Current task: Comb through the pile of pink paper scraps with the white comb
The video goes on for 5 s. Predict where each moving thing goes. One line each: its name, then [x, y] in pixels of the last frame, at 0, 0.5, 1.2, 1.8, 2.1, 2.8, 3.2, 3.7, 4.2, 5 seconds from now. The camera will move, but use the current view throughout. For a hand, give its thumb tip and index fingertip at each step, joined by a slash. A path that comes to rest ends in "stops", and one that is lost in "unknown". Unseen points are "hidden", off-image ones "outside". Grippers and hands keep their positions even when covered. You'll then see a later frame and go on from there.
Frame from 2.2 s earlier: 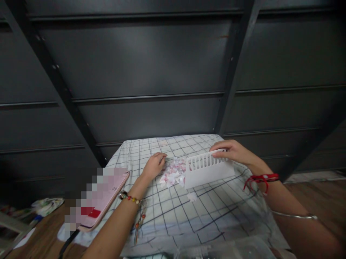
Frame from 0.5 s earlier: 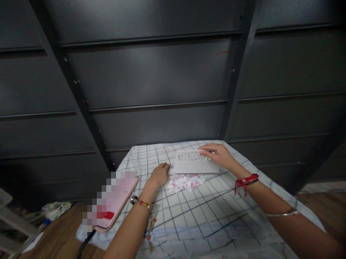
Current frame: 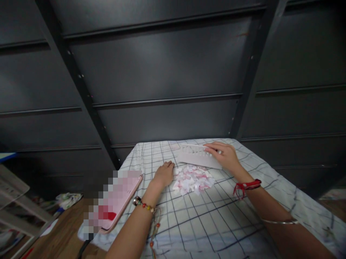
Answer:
white comb: [199, 156] [215, 168] [216, 171] [218, 178] [216, 171] [216, 168] [217, 177] [220, 172] stops
pile of pink and white paper scraps: [193, 179] [186, 180] stops
right hand: [206, 148]/[202, 147] [216, 154]/[214, 153] [217, 156]/[216, 155] [216, 161]/[215, 161] [217, 156]/[215, 156] [217, 154]/[216, 154] [215, 160]/[214, 160] [219, 157]/[218, 157] stops

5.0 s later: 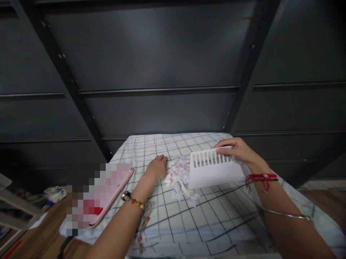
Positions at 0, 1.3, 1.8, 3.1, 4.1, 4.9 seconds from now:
white comb: [215, 167] [211, 172] [219, 171] [219, 172] [218, 168] [215, 178]
pile of pink and white paper scraps: [180, 174] [178, 173] [182, 174] [183, 174] [186, 172] [188, 179]
left hand: [164, 163]/[167, 159] [164, 163]/[167, 159] [165, 163]/[166, 158] [165, 164]/[168, 159] [183, 171]/[185, 161] [169, 182]/[168, 166]
right hand: [215, 151]/[213, 152] [211, 155]/[210, 155] [217, 153]/[216, 153] [218, 155]/[217, 155] [218, 153]/[217, 153] [213, 159]/[212, 158]

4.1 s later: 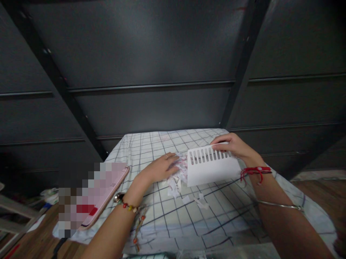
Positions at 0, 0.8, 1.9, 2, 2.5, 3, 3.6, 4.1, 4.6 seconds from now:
white comb: [212, 163] [209, 174] [239, 192] [241, 194] [263, 200] [262, 197] [244, 195] [261, 198] [262, 196]
pile of pink and white paper scraps: [180, 169] [181, 176] stops
left hand: [178, 168]/[181, 158] [164, 179]/[163, 164] [161, 196]/[157, 177] [161, 196]/[157, 177] [160, 195]/[157, 177] [160, 194]/[157, 178] [160, 195]/[158, 179] stops
right hand: [212, 148]/[211, 148] [207, 155]/[206, 154] [255, 181]/[249, 179] [258, 182]/[252, 180] [277, 185]/[268, 182] [274, 183]/[265, 179] [253, 178]/[244, 177] [266, 180]/[257, 179] [270, 177]/[260, 177]

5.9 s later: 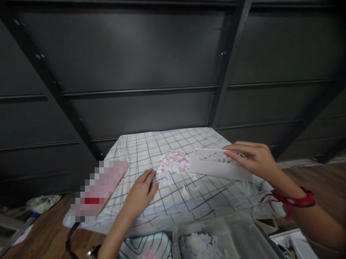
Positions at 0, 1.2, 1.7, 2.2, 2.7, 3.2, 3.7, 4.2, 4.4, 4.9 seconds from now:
white comb: [220, 164] [224, 170] [219, 174] [211, 185] [208, 171] [193, 172] [201, 172] [197, 172] [204, 172] [201, 171]
right hand: [225, 153]/[223, 153] [228, 157]/[225, 157] [228, 163]/[225, 164] [226, 173]/[223, 175] [219, 163]/[215, 163] [204, 165]/[201, 166] [209, 165]/[206, 165] [204, 163]/[201, 165] [211, 164]/[208, 165] [209, 163]/[205, 164]

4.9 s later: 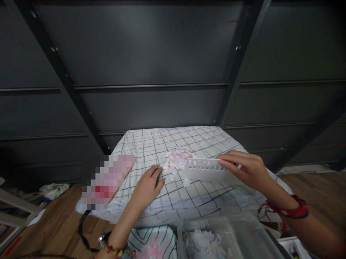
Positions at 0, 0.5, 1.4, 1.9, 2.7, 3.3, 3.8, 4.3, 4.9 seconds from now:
white comb: [212, 170] [212, 170] [208, 169] [219, 172] [227, 175] [211, 176] [219, 177] [218, 176] [222, 180]
right hand: [221, 162]/[217, 162] [220, 163]/[216, 163] [217, 161]/[214, 163] [226, 161]/[222, 162] [232, 163]/[230, 163] [217, 166]/[213, 167] [226, 166]/[222, 166] [227, 167]/[224, 168] [229, 170]/[226, 171]

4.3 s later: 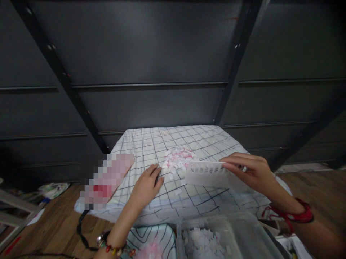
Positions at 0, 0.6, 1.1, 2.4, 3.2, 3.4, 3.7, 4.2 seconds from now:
white comb: [216, 175] [220, 179] [209, 179] [217, 168] [202, 173] [206, 181] [219, 163] [201, 163]
right hand: [225, 165]/[222, 167] [227, 168]/[225, 170] [219, 168]/[216, 170] [225, 157]/[222, 158] [212, 163]/[209, 165] [217, 168]/[215, 171] [230, 153]/[227, 155] [214, 157]/[209, 158]

